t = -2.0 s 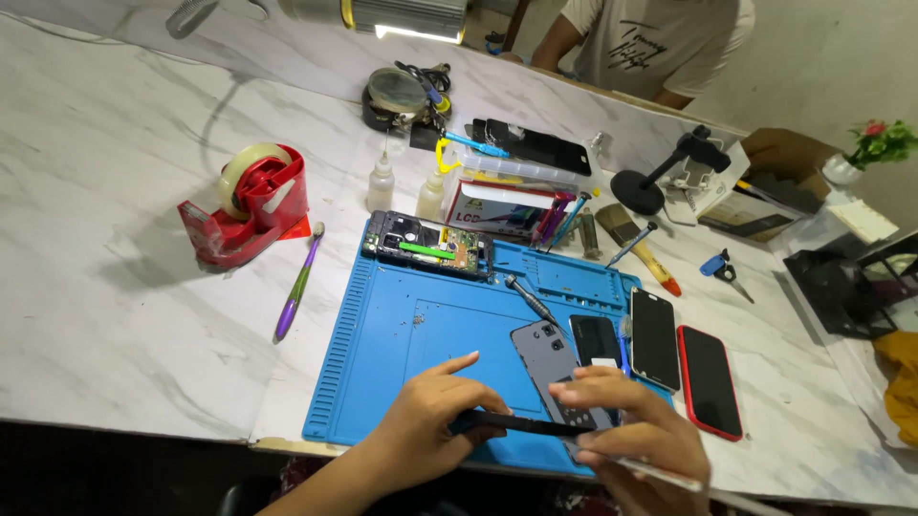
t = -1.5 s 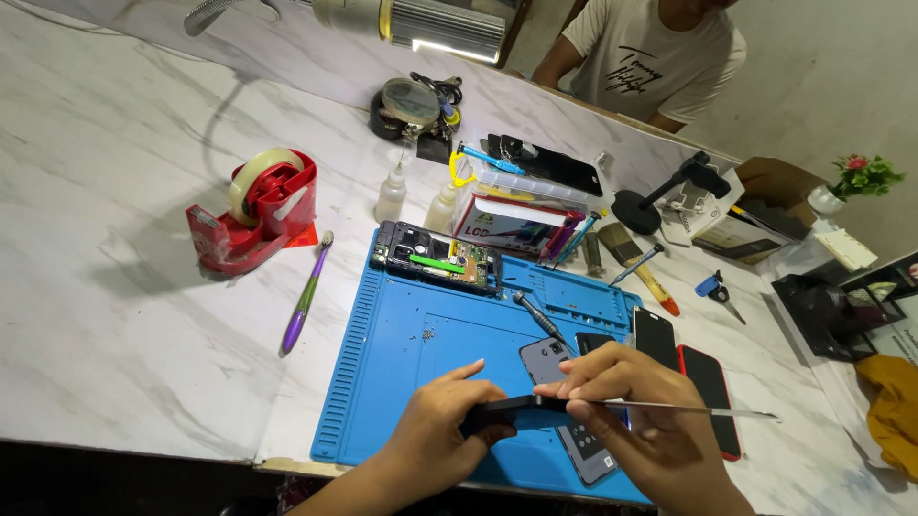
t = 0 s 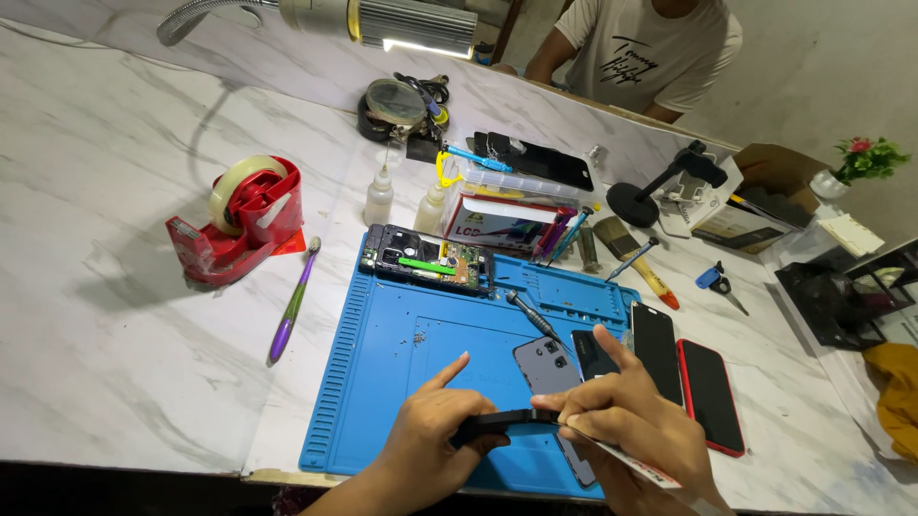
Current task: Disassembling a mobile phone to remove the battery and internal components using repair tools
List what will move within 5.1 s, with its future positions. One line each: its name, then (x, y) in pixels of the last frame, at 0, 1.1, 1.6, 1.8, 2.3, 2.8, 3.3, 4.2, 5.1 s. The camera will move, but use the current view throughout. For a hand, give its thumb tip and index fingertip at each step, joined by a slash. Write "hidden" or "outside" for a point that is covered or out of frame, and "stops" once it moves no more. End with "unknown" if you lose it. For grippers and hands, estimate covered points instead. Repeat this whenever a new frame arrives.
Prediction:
black smartphone: (502, 423) (503, 410) (499, 408) (495, 404) (492, 401) (498, 416) (498, 422) (489, 418) (477, 411)
thin flat metal pry tool: (625, 457) (647, 431) (607, 474) (589, 475) (577, 476) (692, 417) (693, 448) (643, 474) (603, 462)
left hand: (505, 433)/(491, 431) (496, 423)/(486, 419) (495, 425)/(487, 423) (498, 421)/(481, 421) (495, 420)/(476, 419) (507, 430)/(474, 429) (502, 436)/(501, 409) (503, 436)/(479, 419) (497, 425)/(475, 403)
right hand: (564, 430)/(569, 440) (593, 407)/(590, 420) (568, 428)/(574, 432) (557, 411)/(570, 434) (556, 401)/(566, 428) (594, 406)/(599, 413) (594, 425)/(600, 423) (573, 423)/(576, 427) (534, 426)/(546, 431)

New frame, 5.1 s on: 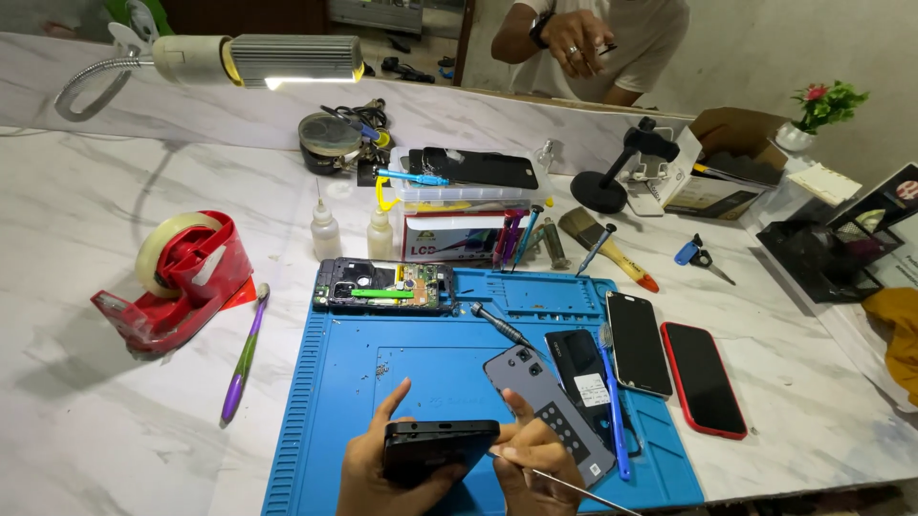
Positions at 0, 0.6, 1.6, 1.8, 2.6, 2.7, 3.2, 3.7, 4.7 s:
black smartphone: (438, 446) (443, 446) (446, 457) (447, 457) (429, 447) (424, 446) (411, 431) (412, 438) (399, 445)
thin flat metal pry tool: (568, 484) (537, 478) (537, 488) (537, 488) (570, 472) (564, 464) (551, 416) (540, 417) (517, 465)
left hand: (461, 458)/(435, 437) (461, 446)/(435, 456) (462, 450)/(448, 450) (469, 455)/(448, 449) (464, 469)/(410, 411) (448, 461)/(411, 418) (420, 427)/(382, 391) (423, 436)/(391, 404) (413, 454)/(383, 418)
right hand: (494, 454)/(504, 459) (525, 466)/(505, 462) (508, 472)/(508, 466) (501, 473)/(512, 469) (496, 449)/(503, 446) (497, 444)/(500, 443) (470, 407)/(474, 395) (454, 411)/(460, 401) (454, 438)/(453, 450)

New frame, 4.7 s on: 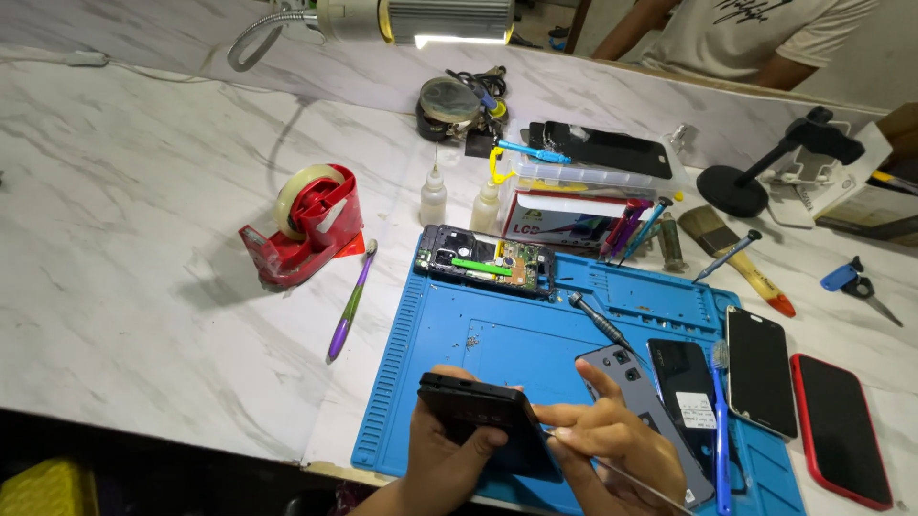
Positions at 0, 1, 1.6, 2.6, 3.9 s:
black smartphone: (489, 421) (479, 421) (472, 416) (471, 418) (459, 405)
thin flat metal pry tool: (628, 477) (655, 478) (641, 471) (661, 458) (635, 456)
left hand: (504, 434)/(476, 391) (496, 428)/(466, 389) (483, 415)/(450, 377) (483, 420)/(444, 382) (467, 413)/(432, 369)
right hand: (558, 432)/(558, 444) (553, 427)/(556, 435) (550, 434)/(556, 435) (564, 433)/(577, 437) (555, 441)/(557, 443)

